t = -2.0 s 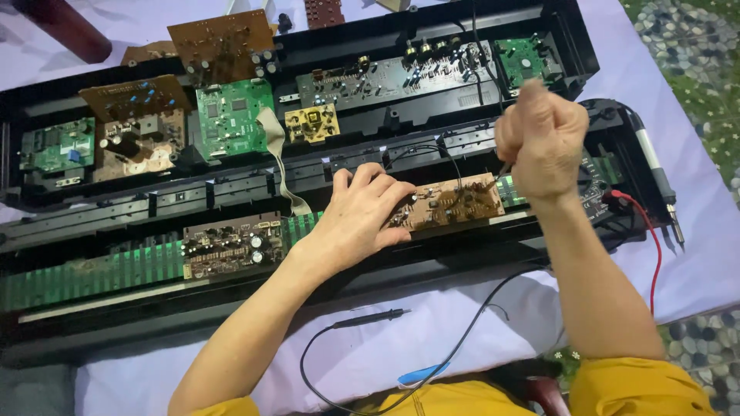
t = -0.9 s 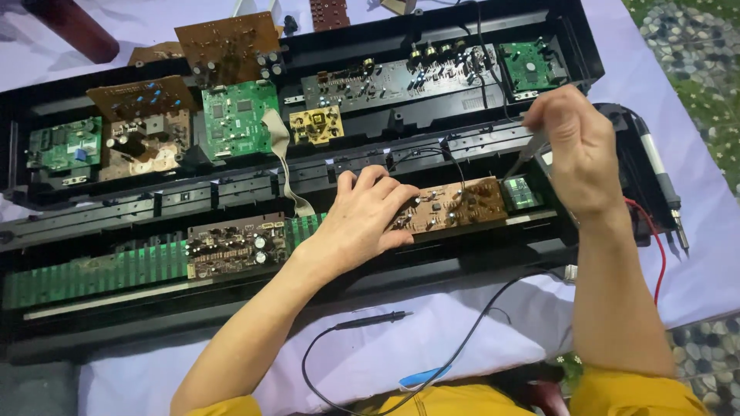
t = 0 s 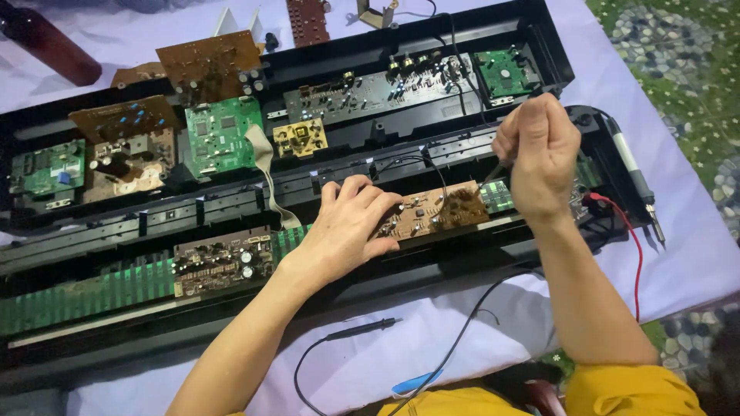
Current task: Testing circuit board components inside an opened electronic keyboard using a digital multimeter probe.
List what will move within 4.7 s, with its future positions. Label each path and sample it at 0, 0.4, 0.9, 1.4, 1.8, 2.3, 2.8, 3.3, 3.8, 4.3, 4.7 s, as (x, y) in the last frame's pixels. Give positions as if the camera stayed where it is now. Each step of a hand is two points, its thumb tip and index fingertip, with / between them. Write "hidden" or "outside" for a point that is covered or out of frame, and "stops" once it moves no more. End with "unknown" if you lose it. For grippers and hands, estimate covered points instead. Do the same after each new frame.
slim metal screwdriver: (501, 165) (504, 155) (490, 177) (503, 172) (504, 164) (487, 181) (502, 158) (504, 162) (509, 156) (506, 156) (508, 165)
right hand: (541, 99)/(512, 137) (529, 95)/(494, 131) (531, 90)/(506, 154) (549, 89)/(513, 146) (541, 97)/(508, 117) (517, 103)/(514, 157) (504, 139)/(494, 135) (515, 149)/(490, 120) (506, 142)/(495, 108) (494, 137)/(502, 127) (529, 156)/(498, 138)

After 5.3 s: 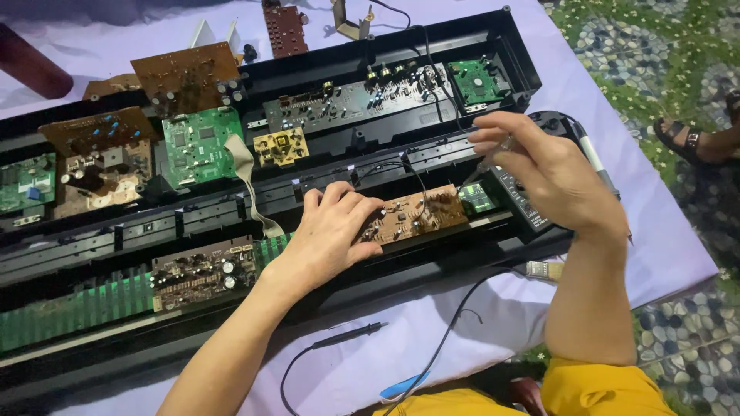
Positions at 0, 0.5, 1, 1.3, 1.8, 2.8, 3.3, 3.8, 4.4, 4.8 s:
right hand: (499, 152)/(475, 123) (478, 138)/(488, 126) (488, 144)/(477, 141) (479, 143)/(474, 117) (482, 137)/(489, 138) (490, 140)/(480, 129) (484, 133)/(483, 137) (492, 123)/(494, 128) (495, 133)/(492, 136) (490, 145)/(487, 144)

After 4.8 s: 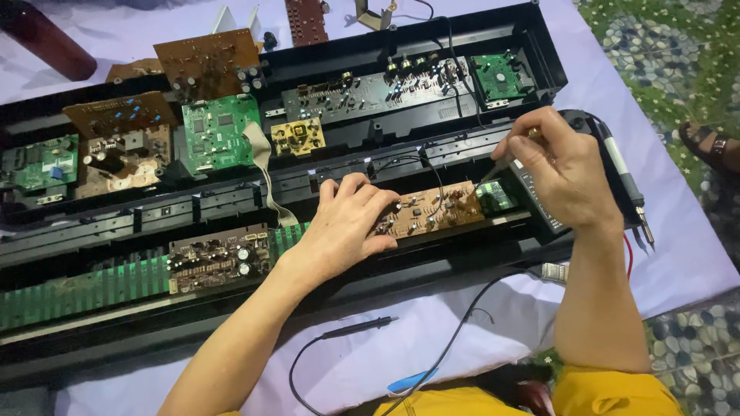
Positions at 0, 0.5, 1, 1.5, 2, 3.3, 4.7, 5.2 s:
slim metal screwdriver: (505, 161) (503, 158) (506, 156) (508, 156) (535, 160) (517, 184) (512, 181) (508, 181)
right hand: (515, 141)/(511, 140) (506, 134)/(497, 132) (506, 131)/(507, 133) (511, 128)/(511, 124) (556, 121)/(549, 125) (519, 164)/(513, 168) (523, 169)/(508, 154) (516, 162)/(510, 148)

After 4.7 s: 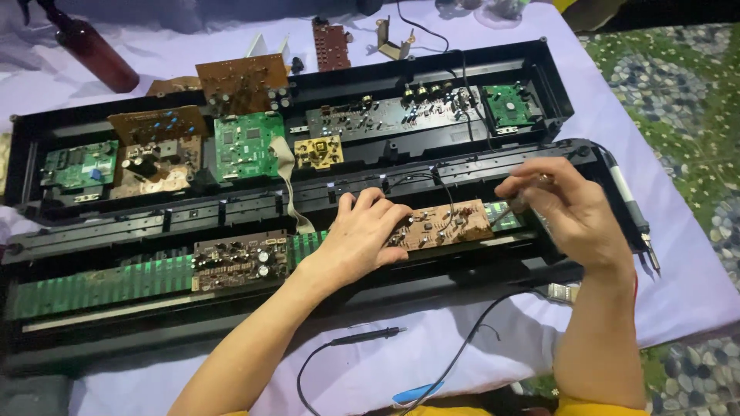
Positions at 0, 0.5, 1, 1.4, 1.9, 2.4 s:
slim metal screwdriver: (519, 200) (515, 199) (512, 196) (490, 217) (475, 235) (522, 204)
right hand: (529, 189)/(516, 174) (524, 183)/(518, 170) (521, 171)/(512, 162) (514, 159)/(522, 195) (492, 206)/(509, 233) (546, 178)/(533, 179)

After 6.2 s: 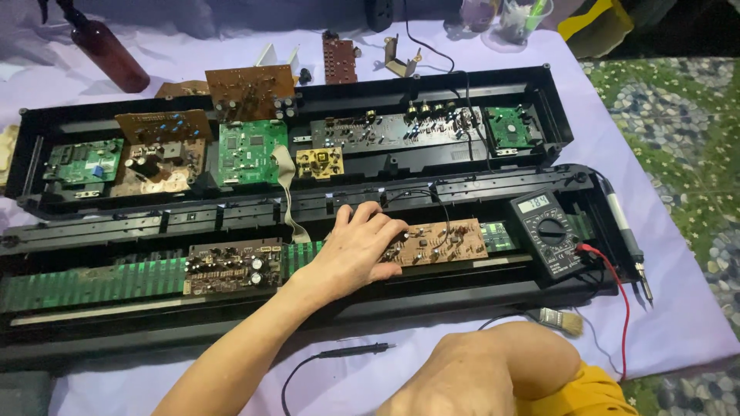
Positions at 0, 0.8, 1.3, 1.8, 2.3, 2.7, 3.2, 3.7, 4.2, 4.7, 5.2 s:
slim metal screwdriver: hidden hidden (509, 189) (507, 193) (504, 193) (502, 194) (506, 199) (496, 215) (497, 213) (506, 205) (506, 208)

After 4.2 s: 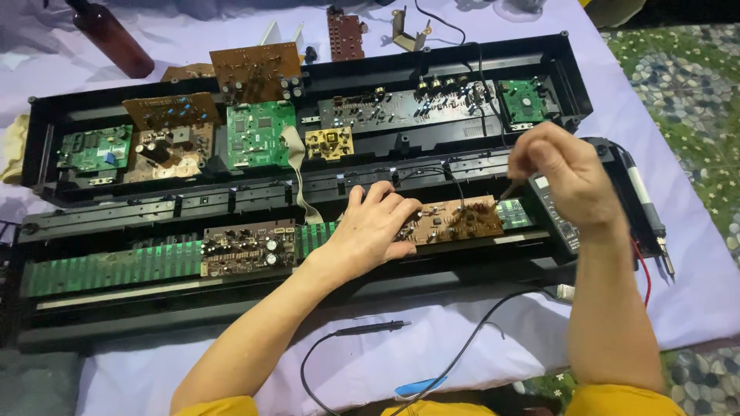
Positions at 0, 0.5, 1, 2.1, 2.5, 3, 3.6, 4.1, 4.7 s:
slim metal screwdriver: (515, 185) (524, 176) (524, 180) (526, 171) (525, 173) (523, 174) (561, 192) (549, 202) (547, 203)
right hand: (535, 144)/(513, 164) (520, 164)/(518, 143) (539, 169)/(517, 164) (533, 152)/(529, 141) (531, 154)/(527, 142) (525, 158)/(524, 148) (579, 166)/(575, 167) (568, 184)/(566, 187) (563, 184)/(562, 186)

